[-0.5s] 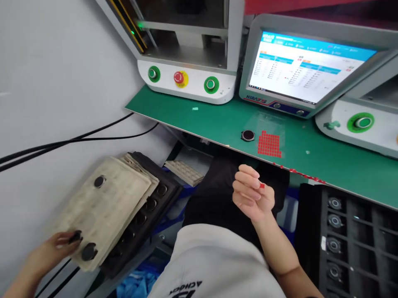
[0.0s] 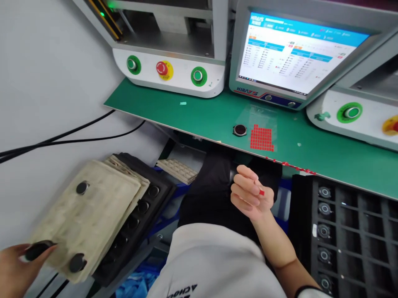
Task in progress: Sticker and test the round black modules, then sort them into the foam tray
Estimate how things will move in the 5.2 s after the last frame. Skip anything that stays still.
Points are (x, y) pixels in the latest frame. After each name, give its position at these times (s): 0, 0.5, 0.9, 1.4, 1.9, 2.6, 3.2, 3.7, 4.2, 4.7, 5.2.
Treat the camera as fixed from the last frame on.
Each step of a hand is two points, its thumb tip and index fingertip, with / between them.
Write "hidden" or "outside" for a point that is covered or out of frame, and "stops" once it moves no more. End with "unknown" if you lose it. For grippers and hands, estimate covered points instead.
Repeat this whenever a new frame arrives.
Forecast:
round black module: (120, 221) (170, 198) (204, 182) (237, 179) (258, 159) (258, 158) (252, 157) (249, 174) (255, 191) stops
small red sticker: hidden hidden hidden hidden hidden hidden (266, 120) (266, 187) (261, 203) (260, 202) (254, 184)
right hand: (257, 192)/(254, 183) (315, 172)/(320, 187) (315, 165)/(311, 174) (268, 131)/(265, 127) (261, 127)/(255, 125) (261, 126)/(253, 123) (266, 120)/(263, 115) (265, 183)/(282, 179) (260, 199)/(274, 185) (260, 200)/(273, 186) (258, 199)/(271, 185)

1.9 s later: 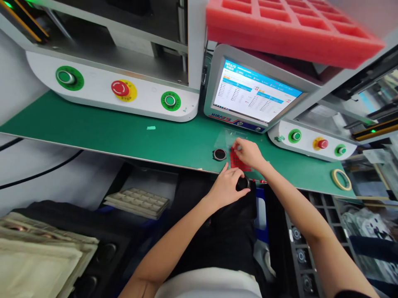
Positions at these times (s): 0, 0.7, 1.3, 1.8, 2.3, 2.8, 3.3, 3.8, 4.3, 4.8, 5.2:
round black module: (241, 183) (242, 182) (237, 184) (249, 215) (262, 235) (266, 237) (266, 239) (251, 221) (246, 236) (251, 241) (260, 248)
small red sticker: hidden hidden (243, 146) (270, 228) (272, 251) (272, 251) (259, 228) (249, 211) (250, 223) (252, 235) (255, 238)
left hand: (248, 190)/(243, 181) (248, 188)/(242, 181) (246, 190)/(240, 179) (253, 237)/(252, 200) (258, 254)/(273, 222) (259, 254)/(277, 226) (259, 258)/(282, 229) (245, 219)/(257, 212) (254, 234)/(253, 239) (257, 241)/(262, 243) (265, 259)/(267, 243)
right hand: (238, 150)/(232, 148) (237, 150)/(230, 146) (244, 146)/(240, 142) (269, 224)/(281, 216) (273, 249)/(276, 223) (274, 251)/(275, 225) (273, 252)/(273, 223) (280, 214)/(280, 213) (266, 230)/(269, 228) (263, 241)/(254, 219) (258, 250)/(259, 237)

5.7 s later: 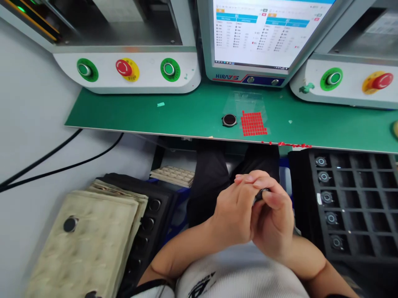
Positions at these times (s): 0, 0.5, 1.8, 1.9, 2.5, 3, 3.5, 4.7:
round black module: (229, 120) (229, 120) (229, 120) (229, 120) (229, 120) (230, 119) (230, 120) (243, 107)
round black module: (261, 195) (265, 208) (257, 204) (257, 198) (258, 165) (283, 124) (272, 119) (258, 110)
left hand: (262, 203)/(266, 187) (264, 190)/(275, 206) (252, 184)/(261, 206) (251, 179)/(260, 201) (252, 150)/(263, 167) (234, 127)/(229, 114) (230, 127)/(233, 119) (246, 113)/(248, 101)
right hand: (259, 191)/(256, 191) (264, 239)/(295, 196) (253, 230)/(280, 200) (253, 222)/(278, 192) (255, 188)/(274, 168) (276, 132)/(287, 130) (270, 125)/(271, 115) (258, 114)/(256, 105)

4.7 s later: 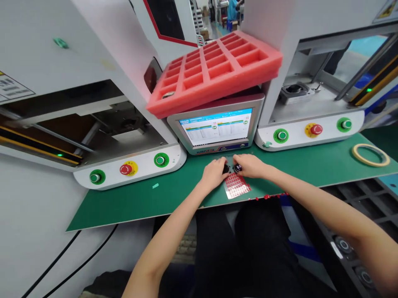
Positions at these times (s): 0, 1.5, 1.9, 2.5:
round black module: hidden hidden (160, 141) (178, 182)
round black module: (294, 89) (300, 81) (292, 87) (300, 81)
right hand: (239, 171)/(235, 165) (295, 75)/(299, 72) (300, 86)/(297, 83) (292, 87)/(305, 79)

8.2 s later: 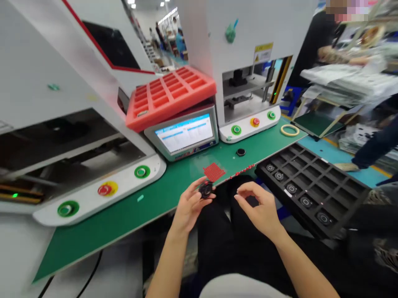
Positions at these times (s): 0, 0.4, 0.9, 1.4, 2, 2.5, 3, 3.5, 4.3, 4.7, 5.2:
round black module: (206, 190) (252, 189) (245, 194) (228, 241) (230, 240) (211, 215) (229, 220) (284, 184) hidden hidden (276, 167)
round black module: (241, 152) (241, 152) (241, 152) (241, 152) (241, 152) (241, 152) (241, 152) (241, 152) (241, 152) (240, 152) (229, 199)
small red sticker: hidden (253, 191) hidden hidden (239, 236) (233, 254) (227, 272) (228, 255) (226, 261) (223, 274) (217, 274)
left hand: (202, 193)/(205, 181) (251, 194)/(255, 190) (243, 203)/(245, 190) (228, 246)/(232, 228) (233, 245)/(235, 230) (212, 220)/(209, 209) (230, 216)/(226, 208) (238, 216)/(231, 211) (235, 222)/(233, 219) (230, 229)/(231, 225) (226, 220)/(233, 214)
right hand: (237, 196)/(238, 195) (258, 193)/(263, 192) (254, 196)/(257, 195) (238, 234)/(240, 241) (244, 235)/(250, 249) (227, 277)/(239, 259) (240, 219)/(240, 209) (283, 189)/(282, 184) (281, 160)/(281, 162) (238, 156)/(240, 148) (228, 206)/(225, 190)

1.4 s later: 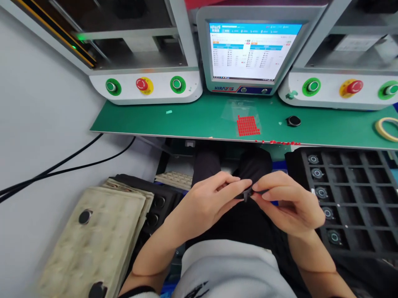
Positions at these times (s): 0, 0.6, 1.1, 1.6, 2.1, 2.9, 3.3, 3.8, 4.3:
round black module: (245, 193) (244, 193) (233, 157) (248, 175) (330, 184) hidden hidden (336, 160) (336, 160)
round black module: (294, 121) (294, 121) (294, 121) (294, 121) (294, 121) (294, 121) (293, 120) (257, 158) (240, 192)
small red sticker: hidden (253, 196) (236, 204) (221, 212) (225, 200) (220, 202) (213, 208) (212, 207) (211, 234)
left hand: (238, 196)/(250, 183) (242, 198)/(251, 187) (231, 163)/(232, 152) (250, 172)/(248, 163) (251, 178)/(245, 170) (244, 181)/(241, 177) (237, 182)/(239, 180) (245, 173)/(251, 173) (243, 194)/(243, 186)
right hand: (255, 194)/(259, 203) (259, 198)/(262, 215) (221, 217)/(240, 212) (259, 182)/(265, 173) (323, 187)/(323, 181) (338, 158)/(334, 161) (287, 123)/(298, 115) (253, 162)/(259, 145) (256, 203)/(260, 193)

